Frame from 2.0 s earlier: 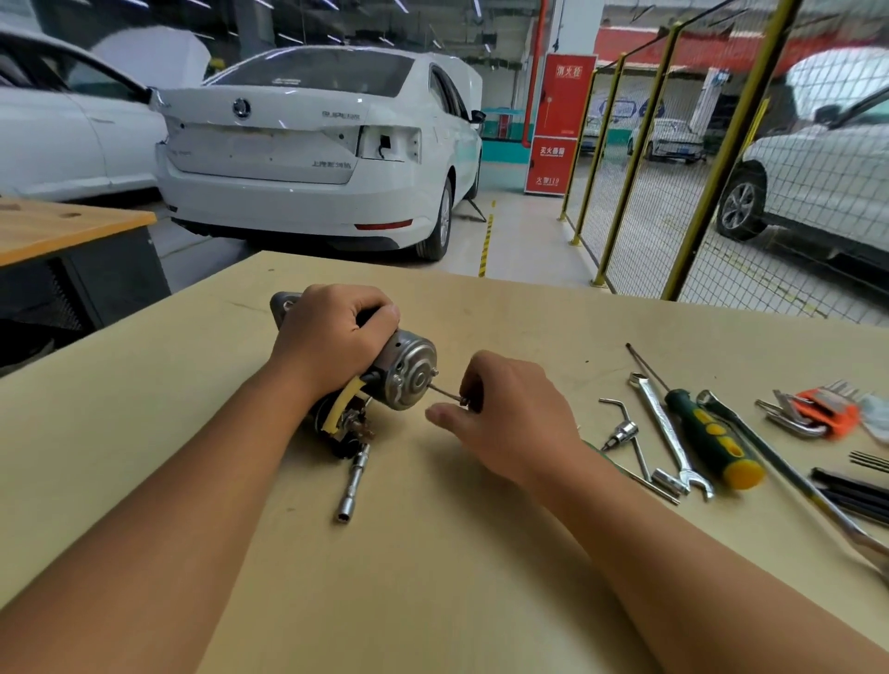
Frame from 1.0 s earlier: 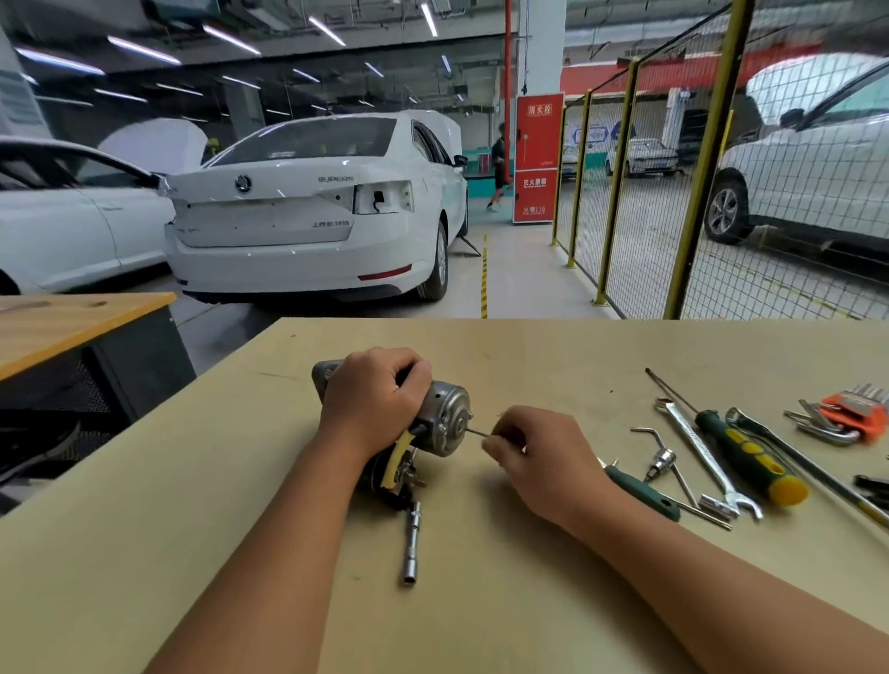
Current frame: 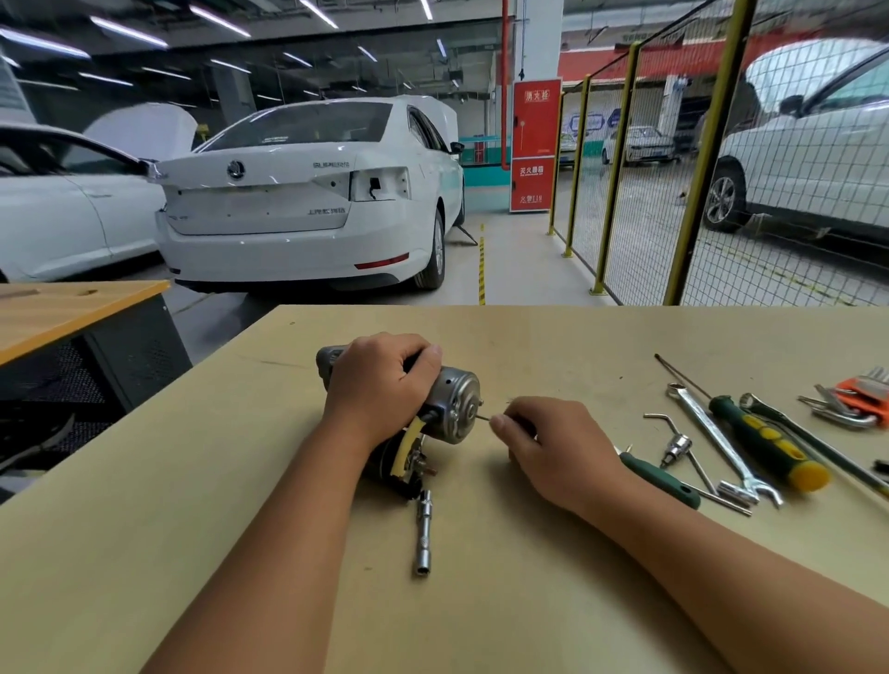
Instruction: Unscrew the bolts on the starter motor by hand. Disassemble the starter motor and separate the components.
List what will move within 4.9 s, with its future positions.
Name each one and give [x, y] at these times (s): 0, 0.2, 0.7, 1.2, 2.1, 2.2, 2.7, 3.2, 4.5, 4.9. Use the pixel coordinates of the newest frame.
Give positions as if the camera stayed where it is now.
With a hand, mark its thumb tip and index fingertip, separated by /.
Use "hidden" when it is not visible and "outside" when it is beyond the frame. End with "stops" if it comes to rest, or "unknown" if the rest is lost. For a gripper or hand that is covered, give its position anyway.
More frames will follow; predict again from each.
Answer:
grey starter drive housing with solenoid: [365, 420] [366, 421] [315, 418] [312, 418] [322, 415] [328, 417] [342, 421] [346, 422] [346, 415] [343, 426]
black cylindrical motor body: [426, 395] [427, 397] [375, 390] [373, 392] [387, 395] [394, 398] [412, 395] [420, 399] [408, 395] [407, 407]
silver end cap with yellow lead: [454, 404] [454, 405] [403, 398] [401, 398] [415, 401] [422, 405] [442, 409] [454, 416] [450, 408] [444, 413]
long through bolt: [485, 418] [491, 422] [496, 453] [486, 425] [515, 417] stops
left hand: [434, 344]/[433, 371] [434, 342]/[434, 369] [379, 343]/[385, 363] [379, 341]/[385, 359] [388, 341]/[390, 366] [399, 340]/[401, 366] [386, 323]/[403, 321] [399, 345]/[414, 339] [382, 346]/[357, 344] [425, 374]/[392, 351]
right hand: [489, 417]/[506, 439] [499, 419]/[517, 444] [525, 461]/[561, 468] [469, 426]/[497, 445] [451, 426]/[467, 387] [424, 449]/[437, 357] [421, 442]/[422, 367] [425, 458]/[435, 380] [423, 446]/[433, 366] [417, 466]/[420, 367]

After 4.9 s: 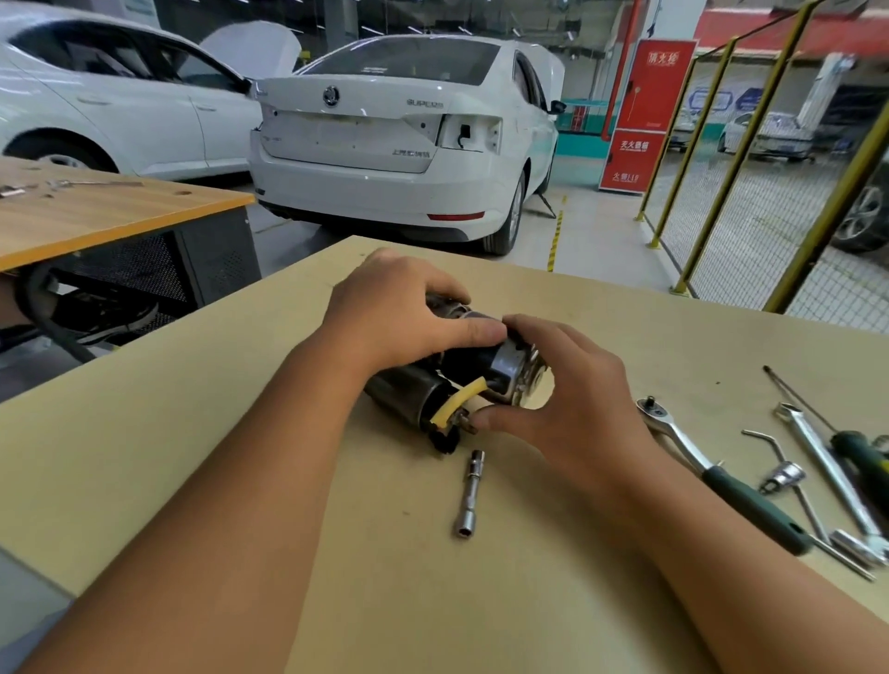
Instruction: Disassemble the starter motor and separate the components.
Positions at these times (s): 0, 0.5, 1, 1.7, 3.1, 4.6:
grey starter drive housing with solenoid: [406, 361] [404, 358] [412, 359] [421, 360] [457, 355] [458, 356]
black cylindrical motor body: [476, 357] [480, 345] [485, 344] [489, 340] [520, 338] [520, 340]
silver end cap with yellow lead: [517, 372] [520, 362] [522, 361] [530, 358] [558, 353] [557, 354]
left hand: [507, 324]/[470, 295] [471, 296]/[466, 295] [479, 328]/[477, 295] [484, 359]/[491, 287] [519, 354]/[505, 300] [524, 353]/[506, 301]
right hand: [476, 422]/[500, 317] [442, 422]/[456, 413] [454, 414]/[467, 426] [480, 406]/[485, 413] [516, 384]/[508, 405] [524, 413]/[513, 425]

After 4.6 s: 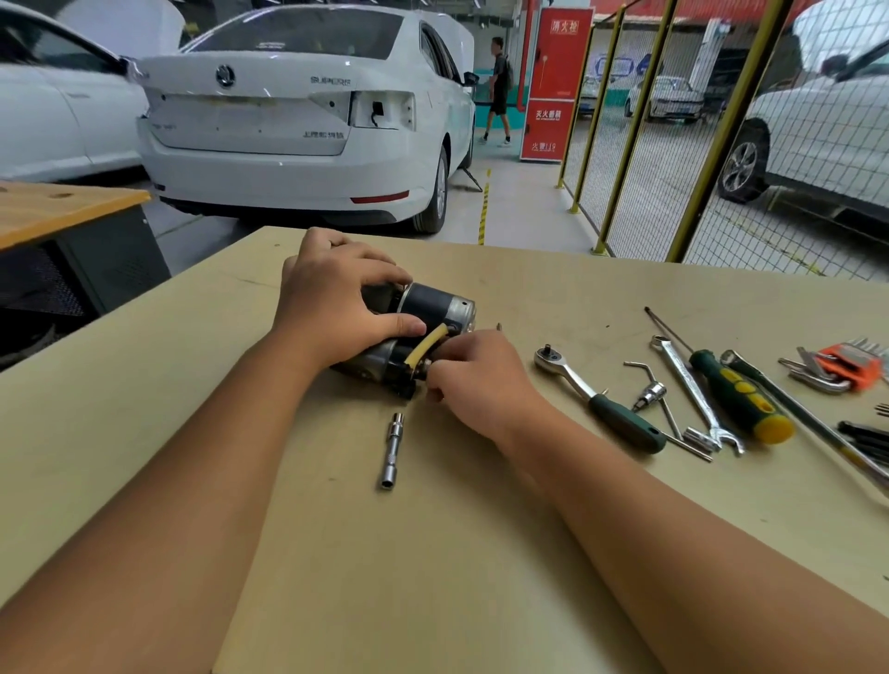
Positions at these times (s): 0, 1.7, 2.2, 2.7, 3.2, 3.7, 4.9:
grey starter drive housing with solenoid: [369, 331] [374, 333] [378, 331] [370, 318] [369, 317] [364, 317] [364, 312]
left hand: [427, 319]/[410, 274] [431, 312]/[414, 273] [430, 315]/[411, 272] [400, 278]/[374, 221] [402, 286]/[364, 223] [399, 287]/[354, 226] [396, 310]/[358, 258]
right hand: [435, 374]/[425, 386] [313, 664]/[355, 627] [435, 392]/[458, 419] [463, 306]/[483, 273] [445, 312]/[453, 295] [404, 345]/[424, 319] [403, 374]/[420, 362]

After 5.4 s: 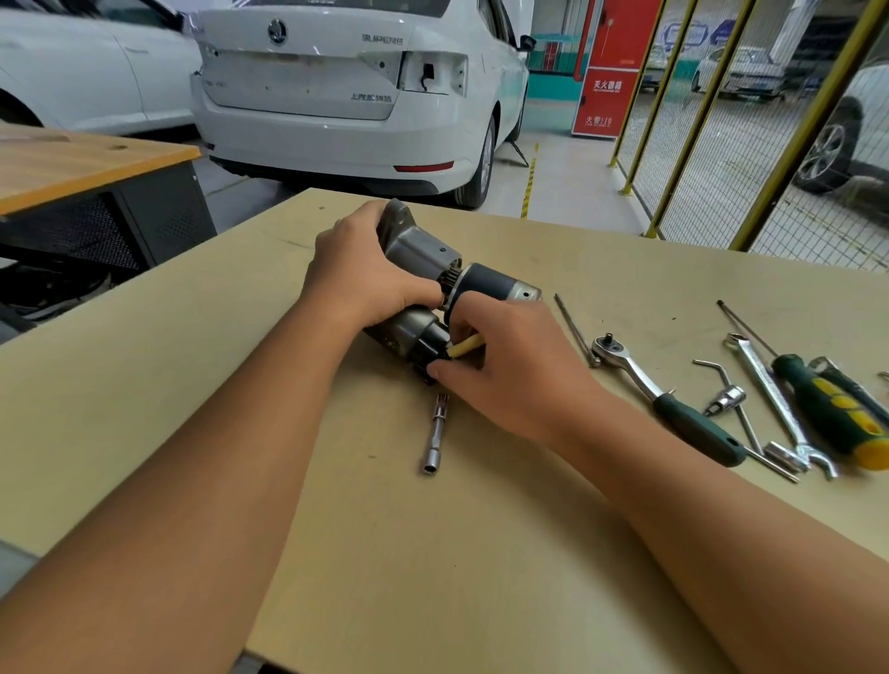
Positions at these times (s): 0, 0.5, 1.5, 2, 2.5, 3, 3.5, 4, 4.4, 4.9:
grey starter drive housing with solenoid: [410, 285] [411, 285] [406, 282] [408, 263] [404, 274] [392, 287] [383, 282] [376, 293] [381, 288] [377, 270]
black cylindrical motor body: [481, 290] [481, 288] [497, 301] [499, 300] [493, 313] [469, 306] [472, 302] [476, 298] [484, 296] [490, 291]
silver end cap with yellow lead: [524, 296] [526, 294] [544, 307] [543, 309] hidden hidden hidden hidden [549, 317] [549, 316]
left hand: [439, 288]/[408, 228] [444, 290]/[407, 248] [443, 286]/[402, 241] [437, 272]/[400, 198] [436, 280]/[405, 218] [426, 293]/[396, 227] [434, 281]/[387, 246] [407, 270]/[361, 206] [389, 262]/[352, 266] [428, 283]/[367, 279]
right hand: [432, 366]/[458, 341] [442, 364]/[463, 344] [450, 353]/[468, 364] [433, 343]/[458, 354] [466, 302]/[486, 300] [414, 361]/[446, 342] [430, 339]/[456, 317] [416, 367]/[450, 348] [420, 355]/[453, 353] [425, 330]/[456, 346]

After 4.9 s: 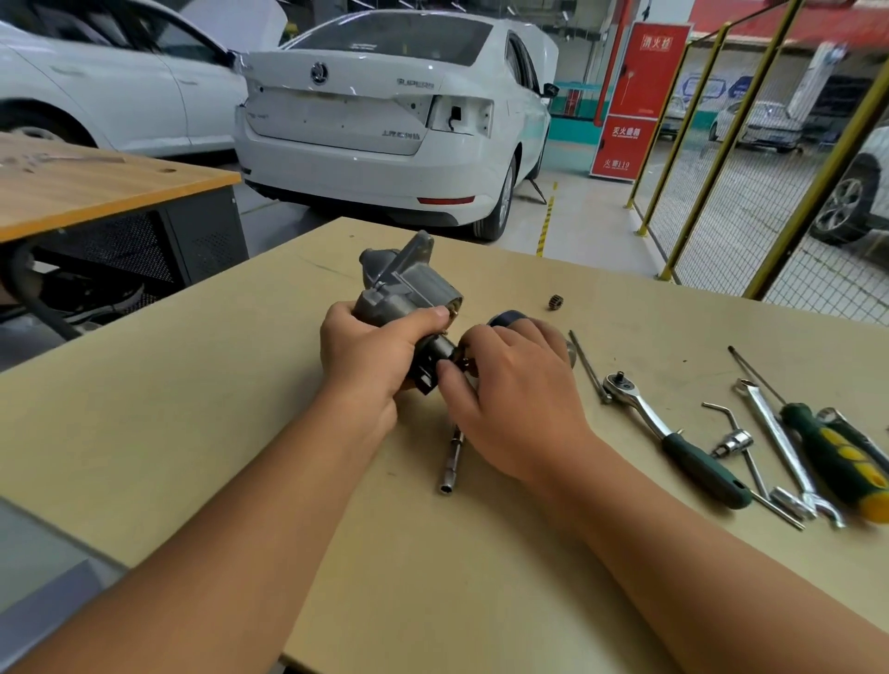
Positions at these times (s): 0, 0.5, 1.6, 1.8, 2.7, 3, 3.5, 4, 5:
grey starter drive housing with solenoid: [406, 299] [421, 271] [427, 256] [437, 252] [377, 299] stops
black cylindrical motor body: [510, 325] [503, 329] [504, 327] [505, 326] [536, 331] [541, 331] [616, 290] [629, 301] [640, 310]
silver end cap with yellow lead: [564, 352] hidden hidden hidden [563, 342] [575, 343] [644, 322] [643, 336] [650, 345]
long through bolt: hidden hidden hidden hidden [484, 359] [484, 359] [508, 351] [520, 356] [520, 356]
small planet gear: hidden hidden hidden hidden [463, 359] [463, 359] [487, 349] [511, 339] [567, 366]
left hand: [452, 314]/[395, 306] [457, 297]/[401, 277] [454, 299]/[399, 253] [467, 296]/[410, 246] [387, 306]/[355, 305] [386, 309]/[347, 298] [491, 368]/[470, 350] [520, 354]/[524, 338] [566, 306]/[564, 307]
right hand: [447, 358]/[475, 374] [452, 352]/[471, 352] [442, 375]/[460, 370] [443, 377]/[470, 377] [520, 361]/[558, 279] [527, 355]/[581, 282] [621, 285]/[689, 260] [658, 287]/[681, 307] [671, 293]/[658, 307]

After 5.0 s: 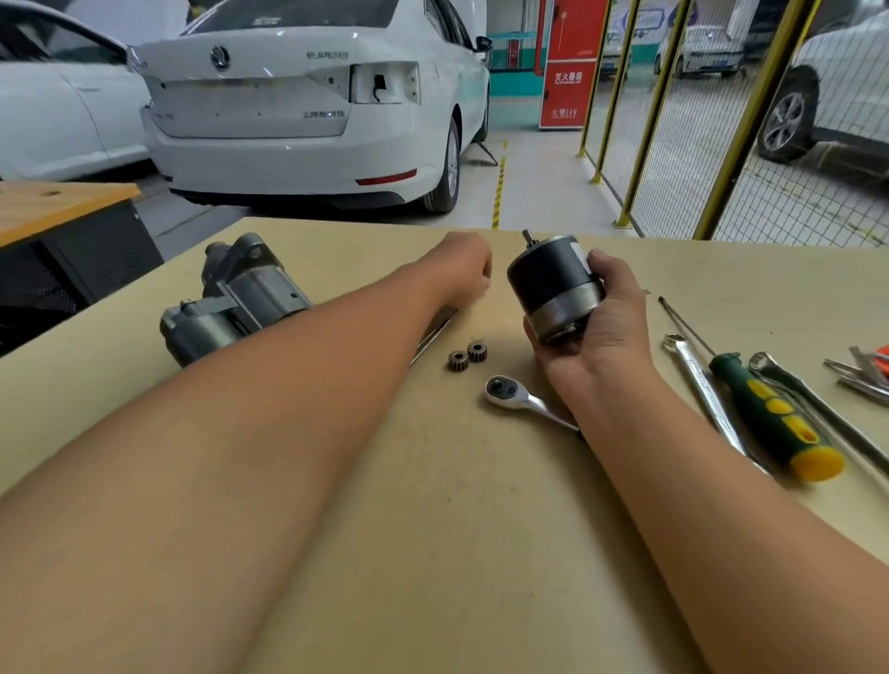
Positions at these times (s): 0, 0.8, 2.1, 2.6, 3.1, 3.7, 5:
black cylindrical motor body: [550, 275] [547, 277] [501, 299] [460, 368] [456, 361] [375, 321] [433, 336]
silver end cap with yellow lead: [567, 313] [567, 313] [535, 326] [508, 378] [496, 366] [388, 284] [592, 294]
long through bolt: [435, 333] [435, 333] [435, 333] [435, 333] [435, 333] [450, 393] [455, 429]
left hand: [484, 279]/[484, 281] [410, 350]/[399, 356] [414, 313]/[413, 328] [482, 377]/[477, 320] [483, 410]/[469, 328] [420, 326]/[383, 283] [475, 397]/[445, 296]
right hand: [576, 252]/[572, 268] [569, 255]/[567, 267] [516, 268]/[532, 274] [491, 300]/[516, 293] [470, 299]/[484, 267] [425, 397]/[447, 377] [633, 234]/[549, 283]

